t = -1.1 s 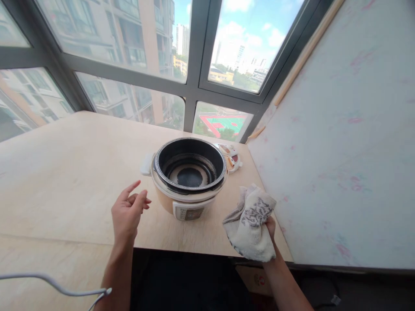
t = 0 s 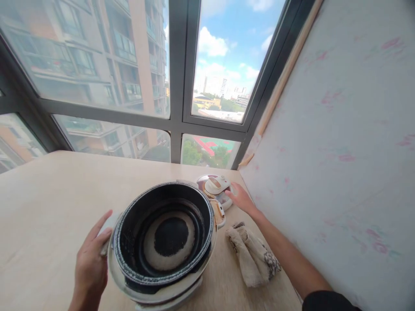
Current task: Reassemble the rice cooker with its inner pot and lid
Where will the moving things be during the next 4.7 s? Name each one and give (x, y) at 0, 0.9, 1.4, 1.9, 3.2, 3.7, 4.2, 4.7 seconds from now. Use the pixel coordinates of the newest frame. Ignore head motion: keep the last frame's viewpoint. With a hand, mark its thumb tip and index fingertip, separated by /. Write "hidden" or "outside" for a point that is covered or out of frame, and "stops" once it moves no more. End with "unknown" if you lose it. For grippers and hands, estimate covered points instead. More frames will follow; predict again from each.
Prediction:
white and gold rice cooker body: (166, 247) (167, 248) (170, 247) (168, 249) (167, 272) stops
white and maroon cooker lid: (215, 191) (214, 189) (231, 180) (211, 209) (157, 241) (160, 236) (158, 236) (161, 239)
right hand: (226, 191)/(228, 183) (213, 180)/(216, 177) (229, 164)/(236, 168) (214, 175)/(229, 176) (161, 210)/(165, 199) (155, 208)/(163, 194) (156, 207)/(167, 194) (159, 210)/(170, 196)

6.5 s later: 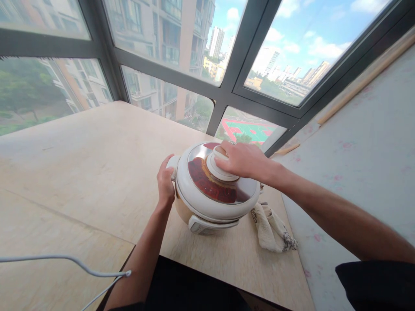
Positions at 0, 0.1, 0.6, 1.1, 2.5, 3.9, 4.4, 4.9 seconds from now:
white and maroon cooker lid: (218, 179) (217, 179) (217, 179) (218, 178) (218, 178) (210, 173) (210, 173) (214, 177)
beige patterned cloth: (272, 228) (272, 228) (272, 228) (272, 228) (272, 228) (288, 236) (287, 228) (302, 231)
right hand: (216, 159)/(223, 153) (214, 159)/(222, 153) (214, 157)/(220, 152) (214, 162)/(222, 152) (221, 167)/(221, 155) (284, 219)/(285, 215) (274, 207)/(281, 201) (263, 177)/(252, 174)

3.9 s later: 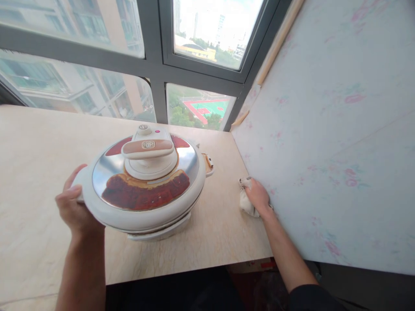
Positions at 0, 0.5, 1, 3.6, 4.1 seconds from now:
white and gold rice cooker body: (154, 220) (155, 220) (164, 218) (223, 204) (223, 204)
white and maroon cooker lid: (146, 174) (146, 174) (157, 175) (251, 178) (251, 178)
right hand: (248, 186)/(248, 182) (234, 180)/(241, 171) (208, 158)/(200, 158) unknown

